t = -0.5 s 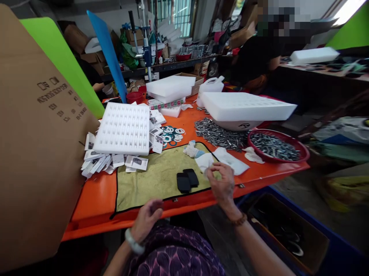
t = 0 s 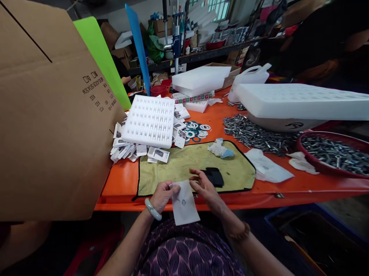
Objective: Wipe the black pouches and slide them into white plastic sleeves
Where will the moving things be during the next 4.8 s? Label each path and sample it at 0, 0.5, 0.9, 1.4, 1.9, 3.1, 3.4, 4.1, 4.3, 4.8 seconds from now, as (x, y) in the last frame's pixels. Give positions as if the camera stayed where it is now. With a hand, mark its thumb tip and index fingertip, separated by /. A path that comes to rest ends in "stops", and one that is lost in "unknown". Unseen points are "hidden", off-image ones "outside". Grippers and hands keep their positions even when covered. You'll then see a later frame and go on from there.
black pouch: (209, 178) (209, 178) (209, 178) (209, 178) (206, 180) (190, 186) (182, 179) stops
white plastic sleeve: (184, 202) (183, 204) (186, 213) (178, 203) (181, 192) (185, 201) (180, 195) (180, 199) (180, 199) (184, 201)
left hand: (181, 185)/(179, 191) (181, 185)/(181, 190) (177, 189)/(174, 195) (181, 194)/(178, 196) (178, 191)/(179, 194) (187, 193)/(181, 194) (179, 183)/(173, 184) (182, 185)/(174, 186) (182, 182)/(175, 184) (181, 186)/(175, 189)
right hand: (188, 184)/(187, 175) (184, 187)/(187, 198) (189, 189)/(190, 196) (192, 196)/(190, 191) (208, 182)/(204, 173) (188, 187)/(182, 176) (193, 185)/(197, 177) (204, 182)/(206, 185) (192, 190)/(194, 189) (194, 189)/(197, 191)

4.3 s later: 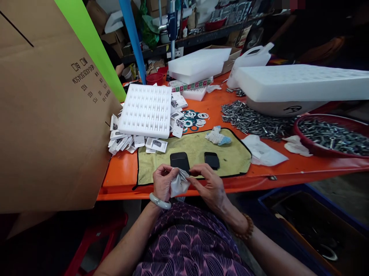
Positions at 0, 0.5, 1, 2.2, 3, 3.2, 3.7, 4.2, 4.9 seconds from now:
black pouch: (180, 163) (182, 166) (189, 178) (177, 160) (177, 165) (173, 162) (172, 161) (174, 167) (174, 180)
white plastic sleeve: (179, 184) (183, 185) (195, 196) (176, 184) (174, 187) (171, 185) (172, 185) (176, 192) (174, 177)
left hand: (180, 168)/(173, 171) (180, 172)/(174, 175) (187, 186)/(178, 185) (173, 165)/(167, 171) (175, 172)/(165, 175) (171, 169)/(163, 174) (171, 169)/(163, 173) (174, 177)/(165, 178) (169, 162)/(164, 169)
right hand: (190, 175)/(192, 174) (192, 174)/(195, 176) (201, 189)/(205, 191) (186, 167)/(188, 170) (188, 167)/(190, 169) (184, 172)/(183, 167) (182, 171)/(183, 173) (184, 175)/(189, 178) (180, 168)/(181, 168)

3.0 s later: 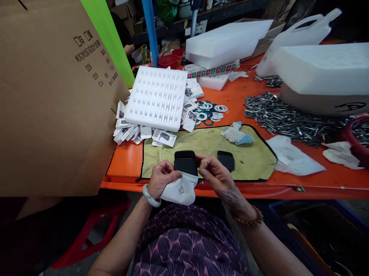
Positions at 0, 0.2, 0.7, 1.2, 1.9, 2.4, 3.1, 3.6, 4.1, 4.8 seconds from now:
black pouch: (186, 165) (181, 161) (180, 160) (183, 166) (180, 179) (159, 164) stops
white plastic sleeve: (180, 189) (177, 186) (178, 186) (182, 195) (180, 176) (159, 163) stops
white plastic sleeve: hidden hidden hidden hidden hidden (307, 159) (294, 157) (205, 164) (199, 189) (209, 193)
left hand: (183, 173)/(170, 173) (178, 169)/(168, 172) (179, 169)/(168, 171) (181, 178)/(170, 177) (177, 161)/(170, 167) (158, 148)/(152, 154) (172, 160)/(166, 156) (200, 165)/(201, 164) (192, 169)/(191, 180) (204, 178)/(192, 179)
right hand: (200, 169)/(201, 171) (194, 174)/(193, 168) (192, 173)/(192, 175) (194, 179)/(199, 182) (188, 167)/(189, 167) (245, 154)/(242, 156) (298, 154)/(293, 156) (208, 173)/(205, 175) (193, 170)/(195, 177) (210, 176)/(209, 186)

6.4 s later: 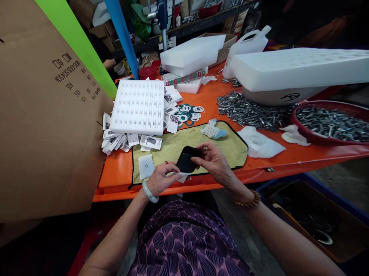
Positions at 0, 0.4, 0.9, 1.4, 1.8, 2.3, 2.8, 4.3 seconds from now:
black pouch: (146, 167) (146, 167) (146, 167) (146, 167) (146, 167) (146, 167) (146, 167) (140, 187)
black pouch: (189, 159) (190, 166) (191, 161) (190, 179) (184, 181) (169, 183) (157, 179) (151, 184)
white plastic sleeve: (146, 166) (146, 166) (146, 166) (146, 166) (146, 166) (146, 166) (146, 166) (140, 186)
white plastic sleeve: (182, 177) (185, 184) (189, 182) (191, 197) (188, 204) (162, 196) (148, 181) (145, 185)
left hand: (184, 175)/(181, 177) (189, 180)/(182, 180) (191, 188)/(183, 187) (189, 192)/(181, 191) (182, 180)/(174, 182) (167, 178)/(163, 181) (152, 168)/(150, 172) (145, 185)/(146, 179)
right hand: (190, 158)/(197, 150) (191, 165)/(194, 158) (195, 161)/(202, 155) (191, 177)/(191, 172) (190, 181)/(190, 175) (176, 181)/(183, 183) (159, 177)/(163, 167) (147, 178)/(149, 171)

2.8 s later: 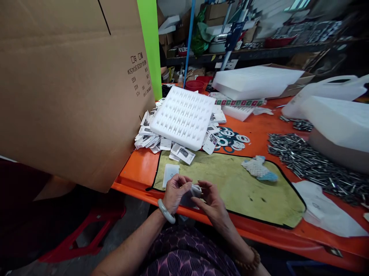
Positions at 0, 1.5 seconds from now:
black pouch: (171, 176) (163, 194)
black pouch: (191, 196) (179, 198)
white plastic sleeve: (171, 175) (163, 193)
white plastic sleeve: (191, 197) (179, 197)
left hand: (193, 184)/(185, 186) (175, 196)/(172, 189)
right hand: (194, 196)/(198, 185) (179, 190)/(179, 182)

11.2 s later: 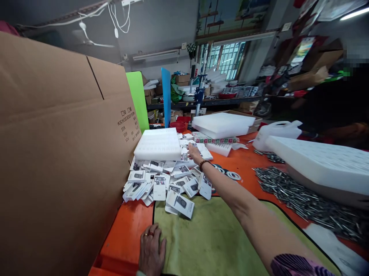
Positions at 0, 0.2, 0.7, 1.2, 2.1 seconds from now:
white printed product card: (180, 203) (180, 203) (180, 203) (180, 203) (185, 189)
right hand: (188, 144)/(186, 150) (193, 155)/(194, 156) (195, 166)/(196, 161) (195, 172)/(194, 166) (181, 213)/(175, 199)

